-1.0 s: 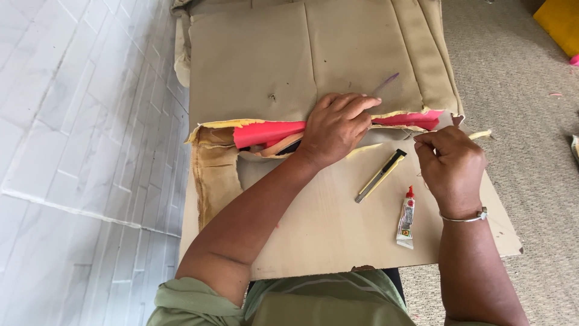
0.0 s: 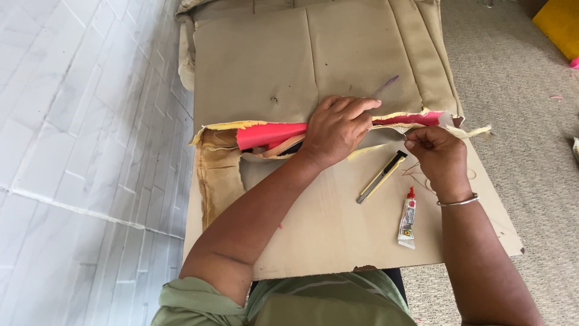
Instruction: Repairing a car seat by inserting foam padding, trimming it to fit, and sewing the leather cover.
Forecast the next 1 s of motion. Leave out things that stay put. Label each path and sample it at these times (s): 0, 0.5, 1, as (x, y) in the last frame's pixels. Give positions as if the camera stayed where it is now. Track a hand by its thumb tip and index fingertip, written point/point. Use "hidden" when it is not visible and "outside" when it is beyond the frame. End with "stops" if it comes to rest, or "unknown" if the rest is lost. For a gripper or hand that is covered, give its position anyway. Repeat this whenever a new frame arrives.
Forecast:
thin sewing thread: (407, 145) (403, 142) (398, 129)
left hand: (367, 125)/(364, 124) (379, 126)/(373, 120) (383, 115)/(379, 113)

